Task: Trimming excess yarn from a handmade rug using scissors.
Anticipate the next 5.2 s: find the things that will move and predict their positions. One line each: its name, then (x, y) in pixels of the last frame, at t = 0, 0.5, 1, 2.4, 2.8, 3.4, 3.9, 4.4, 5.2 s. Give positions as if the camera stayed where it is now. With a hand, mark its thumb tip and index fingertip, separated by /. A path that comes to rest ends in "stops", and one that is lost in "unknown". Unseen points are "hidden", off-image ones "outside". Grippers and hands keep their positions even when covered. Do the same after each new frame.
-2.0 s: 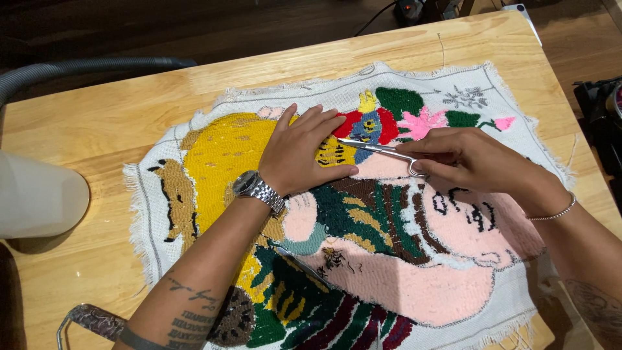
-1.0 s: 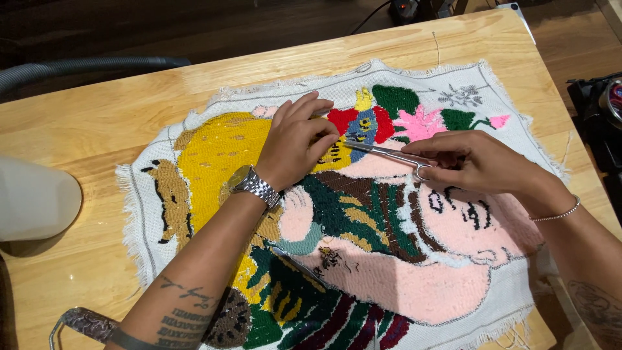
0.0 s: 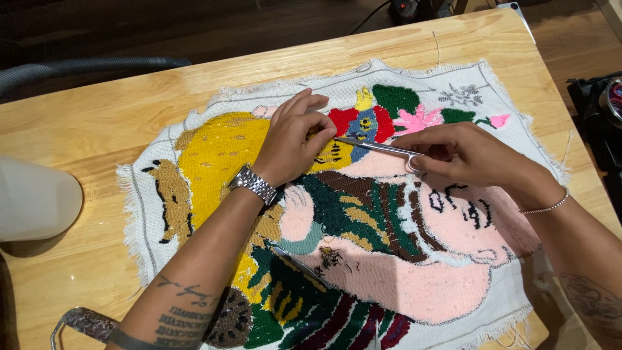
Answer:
silver metal scissors: (383, 149) (395, 153) (385, 157) (387, 136) (377, 114) (384, 92) (371, 110) stops
left hand: (335, 135)/(330, 133) (345, 165)/(340, 167) (324, 149)/(325, 139) (300, 137)/(302, 123) (281, 119)/(283, 110) (321, 164)/(294, 113) (318, 163)/(301, 121) (319, 163)/(301, 120) (316, 162)/(324, 130)
right hand: (411, 166)/(393, 144) (425, 169)/(411, 149) (416, 178)/(398, 153) (388, 152)/(391, 137) (379, 121)/(381, 101) (363, 109)/(355, 115) (344, 129)/(347, 127) (340, 134)/(342, 132) (341, 131)/(345, 128)

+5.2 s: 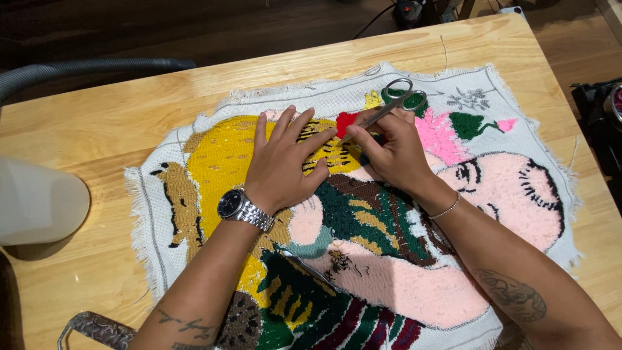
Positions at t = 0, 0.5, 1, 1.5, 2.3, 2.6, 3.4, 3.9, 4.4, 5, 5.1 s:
silver metal scissors: (382, 113) (379, 116) (380, 113) (381, 115) (381, 117) (385, 115) (383, 117) (378, 116) (379, 116) (489, 84) (503, 86)
left hand: (326, 164)/(334, 132) (327, 163)/(335, 131) (326, 163)/(335, 131) (327, 163)/(335, 131) (326, 163)/(336, 132) (327, 163)/(335, 132) (326, 163)/(336, 132) (326, 163)/(335, 131) (326, 163)/(335, 132) (329, 165)/(332, 117) (329, 166)/(332, 116)
right hand: (352, 133)/(355, 130) (350, 137)/(354, 133) (349, 135)/(352, 131) (351, 135)/(355, 132) (351, 136)/(354, 133) (353, 134)/(356, 132) (351, 134)/(354, 131) (348, 139)/(351, 133) (348, 138)/(353, 133) (453, 80)/(444, 86) (477, 77)/(467, 81)

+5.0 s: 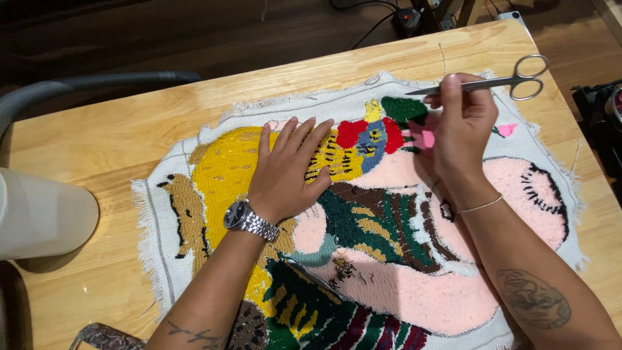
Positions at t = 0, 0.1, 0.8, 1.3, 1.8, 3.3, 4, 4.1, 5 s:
silver metal scissors: (481, 85) (496, 86) (461, 130) (416, 127) (403, 130) (406, 129) (408, 122) (403, 126) (402, 125)
left hand: (327, 171)/(328, 123) (327, 172)/(328, 123) (365, 163)/(361, 137) (365, 162)/(359, 132) (366, 161)/(358, 132) (368, 162)/(355, 121) (367, 161)/(354, 126) stops
right hand: (445, 82)/(437, 88) (469, 78)/(460, 82) (431, 130)/(417, 134) (392, 135)/(386, 135) (379, 137)/(378, 137) (376, 138)/(375, 136) (377, 131)/(373, 134) stops

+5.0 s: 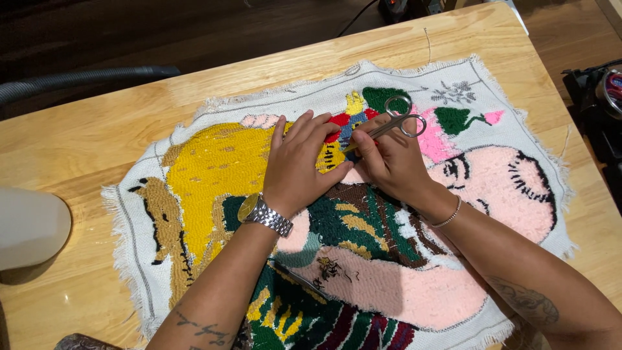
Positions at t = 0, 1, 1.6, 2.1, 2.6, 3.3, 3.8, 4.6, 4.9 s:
silver metal scissors: (385, 128) (389, 128) (459, 103) (468, 120) (445, 122) (406, 80) (403, 81) (398, 83) (405, 82)
left hand: (351, 166)/(336, 129) (349, 166)/(335, 129) (355, 168)/(334, 116) (346, 168)/(326, 122) (351, 152)/(343, 109) (365, 147)/(353, 101) stops
right hand: (358, 137)/(358, 140) (361, 134)/(358, 138) (420, 102)/(403, 113) (446, 114)/(430, 107) (450, 107)/(427, 116) (381, 91)/(384, 90) (379, 90)/(382, 91) (374, 97)/(378, 90) (380, 92)/(382, 93)

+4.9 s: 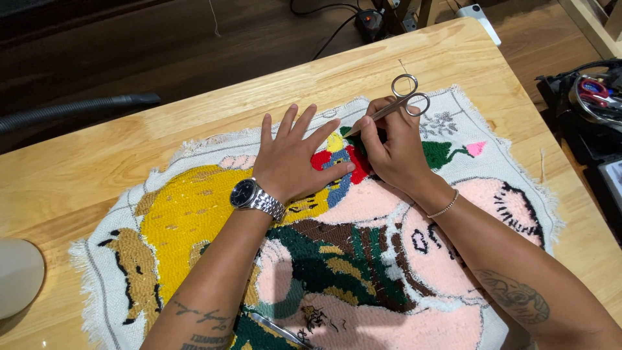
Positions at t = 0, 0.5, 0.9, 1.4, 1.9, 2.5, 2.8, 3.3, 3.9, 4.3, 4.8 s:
silver metal scissors: (389, 109) (391, 109) (384, 110) (388, 110) (386, 111) (391, 109) (384, 119) (371, 124) (374, 124) (394, 131) (380, 201)
left hand: (353, 171)/(337, 122) (353, 171)/(336, 123) (353, 171)/(338, 122) (353, 172)/(337, 122) (353, 171)/(338, 122) (353, 172)/(331, 116) (354, 172)/(329, 115) (353, 173)/(328, 115) (353, 174)/(328, 115) (344, 156)/(321, 114) (335, 141)/(324, 125)
right hand: (365, 120)/(367, 120) (368, 117)/(369, 116) (361, 122)/(363, 119) (363, 121)/(366, 119) (360, 125)/(362, 120) (365, 118)/(366, 117) (356, 128)/(348, 132) (345, 135)/(343, 141) (346, 138)/(344, 141) (370, 127)/(367, 121) (404, 202)/(372, 183)

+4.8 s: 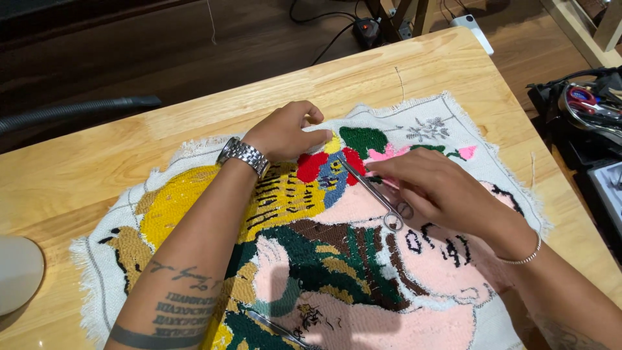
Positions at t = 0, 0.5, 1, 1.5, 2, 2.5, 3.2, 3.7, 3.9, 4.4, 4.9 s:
silver metal scissors: (375, 192) (374, 191) (375, 164) (373, 161) (378, 158) (376, 155) (373, 150) (385, 156) (388, 154) (391, 149) (396, 150)
left hand: (331, 136)/(320, 121) (324, 133)/(318, 138) (330, 129)/(324, 136) (331, 127)/(323, 134) (330, 127)/(326, 135) (326, 122)/(322, 139) (328, 121)/(324, 138) (317, 110)/(319, 103) (322, 133)/(326, 127) (326, 129)/(323, 131) (324, 143)/(321, 142)
right hand: (399, 193)/(367, 175) (404, 216)/(397, 195) (398, 195)/(382, 159) (400, 185)/(379, 158) (395, 190)/(384, 153) (398, 181)/(384, 151) (399, 171)/(381, 149) (406, 186)/(394, 153) (414, 184)/(399, 150) (418, 179)/(405, 145) (427, 178)/(414, 146)

